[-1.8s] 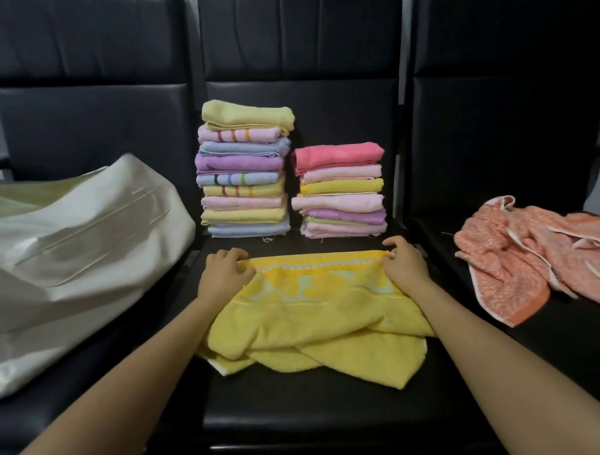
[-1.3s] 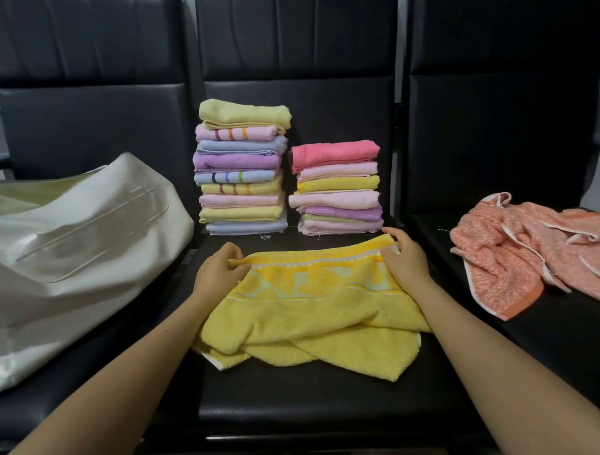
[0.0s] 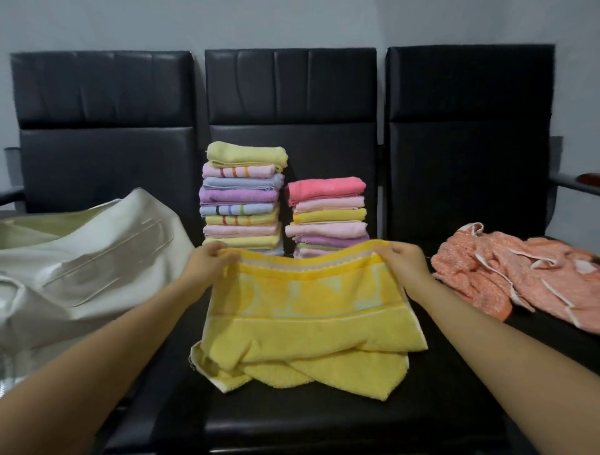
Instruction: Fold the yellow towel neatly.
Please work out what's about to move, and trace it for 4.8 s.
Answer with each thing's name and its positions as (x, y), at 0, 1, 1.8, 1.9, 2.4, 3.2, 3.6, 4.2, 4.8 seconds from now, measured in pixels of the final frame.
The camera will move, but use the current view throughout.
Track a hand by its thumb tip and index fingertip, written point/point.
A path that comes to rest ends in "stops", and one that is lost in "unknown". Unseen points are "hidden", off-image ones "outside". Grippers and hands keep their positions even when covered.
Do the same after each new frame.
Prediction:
yellow towel: (309, 317) (310, 338) (307, 335) (304, 333) (298, 335) (306, 328) (315, 337) (315, 322) (309, 320)
left hand: (239, 252)/(237, 252) (213, 218)/(212, 218) (251, 282)/(244, 280) (252, 282)/(247, 275) (284, 415)/(288, 385) (223, 349)/(220, 363) (236, 298)/(234, 302) (236, 287)/(232, 274) (335, 320)/(329, 299)
right hand: (374, 248)/(371, 254) (391, 210)/(392, 217) (352, 266)/(357, 250) (347, 268)/(347, 254) (327, 406)/(330, 388) (400, 326)/(408, 342) (400, 286)/(392, 296) (383, 285)/(393, 275) (388, 309)/(394, 309)

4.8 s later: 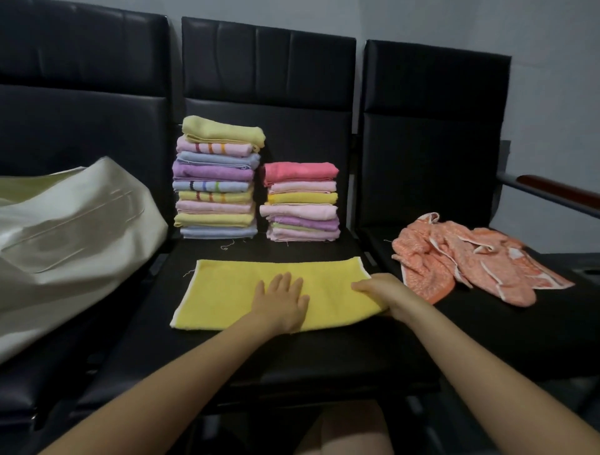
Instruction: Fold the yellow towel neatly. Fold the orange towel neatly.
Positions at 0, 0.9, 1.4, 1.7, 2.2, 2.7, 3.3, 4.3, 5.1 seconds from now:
yellow towel: (279, 293) (249, 296) (264, 293) (248, 290) (245, 293) (262, 286) (296, 193) (320, 153) (320, 153)
left hand: (304, 293)/(299, 275) (270, 287)/(265, 268) (248, 273)/(257, 266) (238, 254)/(253, 267) (229, 271)/(228, 276) (244, 267)/(242, 284) (288, 183)/(285, 196) (342, 240)/(346, 249) (399, 259)/(388, 268)
right hand: (352, 283)/(357, 283) (290, 291)/(302, 271) (294, 275)/(300, 276) (254, 269)/(251, 281) (255, 283)/(275, 264) (261, 275)/(266, 272) (315, 204)/(311, 205) (403, 242)/(395, 245) (429, 235)/(434, 238)

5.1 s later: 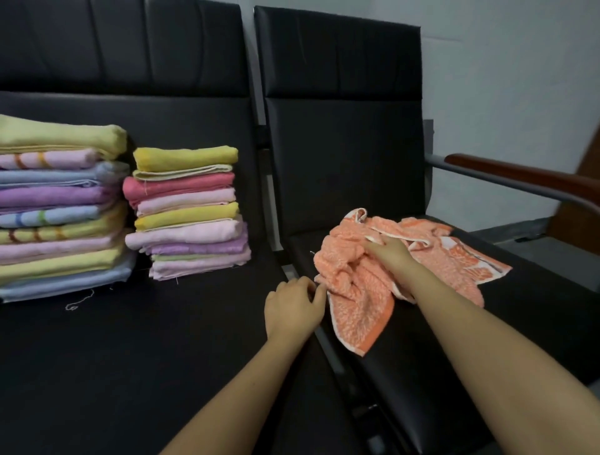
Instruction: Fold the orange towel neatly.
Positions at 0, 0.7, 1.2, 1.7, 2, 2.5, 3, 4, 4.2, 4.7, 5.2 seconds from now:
orange towel with white trim: (431, 258) (395, 170) (162, 182) (36, 148) (6, 199) (49, 422) (109, 400) (47, 413) (22, 433) (139, 381) (128, 416)
left hand: (322, 280)/(313, 292) (291, 243)/(306, 256) (108, 60)/(161, 91) outside/(10, 126) outside (34, 413)/outside (82, 362)/(67, 333) outside outside outside (5, 399)/(19, 392)
right hand: (357, 240)/(366, 241) (434, 24)/(400, 57) outside outside outside/(131, 34) (201, 318)/(201, 337) (181, 415)/(213, 371) (15, 441)/(97, 413) (57, 397)/(77, 381) (280, 283)/(267, 286) (216, 380)/(241, 379)

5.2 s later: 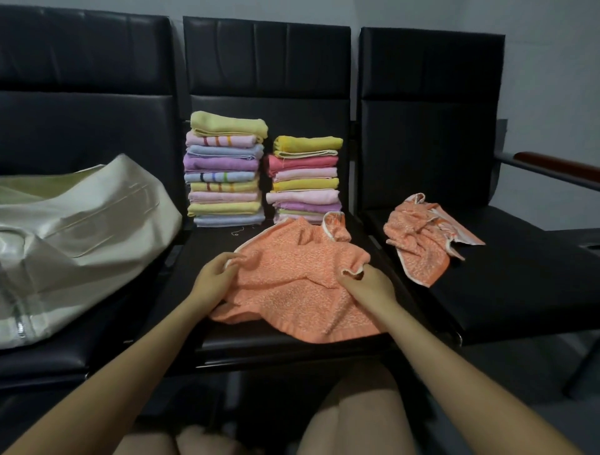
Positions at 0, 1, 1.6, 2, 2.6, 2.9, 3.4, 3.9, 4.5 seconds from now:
orange towel with white trim: (298, 280) (309, 306) (307, 290) (310, 284) (307, 310) (311, 309) (304, 315) (299, 282) (294, 270)
left hand: (237, 263)/(247, 259) (254, 262)/(252, 269) (284, 227)/(276, 240) (232, 184)/(235, 180) (234, 245)/(231, 242) (291, 275)/(285, 281) (292, 314)/(285, 313) (282, 262)/(277, 253) (277, 295)/(273, 296)
right hand: (339, 274)/(348, 281) (366, 256)/(379, 236) (330, 232)/(329, 237) (363, 190)/(353, 194) (347, 243)/(352, 247) (352, 240)/(359, 233) (350, 350)/(344, 314) (345, 265)/(346, 257) (328, 296)/(320, 296)

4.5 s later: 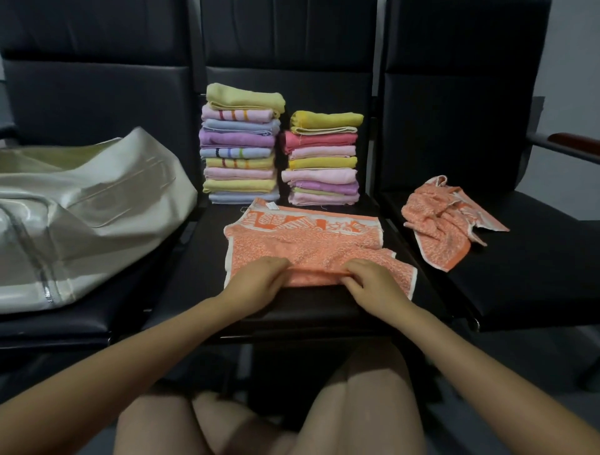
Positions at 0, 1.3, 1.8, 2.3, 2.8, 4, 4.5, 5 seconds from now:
orange towel with white trim: (309, 249) (308, 267) (300, 268) (297, 270) (299, 269) (298, 185) (302, 269) (299, 264)
left hand: (292, 273)/(287, 274) (259, 207)/(254, 219) (253, 218)/(248, 223) (250, 217)/(242, 218) (260, 218)/(248, 223) (194, 65)/(212, 62) (229, 190)/(229, 197) (249, 217)/(243, 202)
right hand: (343, 276)/(334, 276) (350, 219)/(358, 221) (353, 226)/(353, 228) (357, 228)/(359, 224) (365, 224)/(362, 224) (410, 39)/(397, 43) (365, 189)/(365, 199) (347, 212)/(345, 197)

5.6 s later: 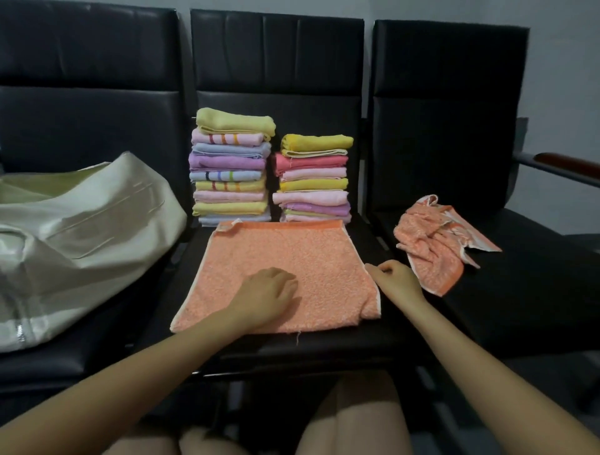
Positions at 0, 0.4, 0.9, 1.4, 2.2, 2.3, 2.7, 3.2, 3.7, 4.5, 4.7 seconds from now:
orange towel with white trim: (281, 274) (280, 277) (278, 286) (276, 290) (277, 288) (279, 288) (277, 283) (285, 276) (296, 301) (291, 275) (290, 276)
left hand: (296, 283)/(293, 279) (303, 306)/(300, 282) (307, 311)/(299, 292) (238, 247)/(230, 245) (272, 359)/(285, 326) (274, 345)/(283, 324) (268, 328)/(268, 320) (212, 312)/(224, 315) (236, 300)/(219, 321) (225, 245)/(229, 247) (220, 245)/(223, 247)
right hand: (365, 266)/(373, 278) (378, 295)/(375, 302) (360, 286)/(365, 285) (309, 284)/(310, 280) (300, 348)/(296, 332) (306, 354)/(297, 330) (351, 320)/(326, 307) (367, 291)/(360, 288) (382, 279)/(389, 304) (353, 244)/(357, 249) (350, 243)/(361, 245)

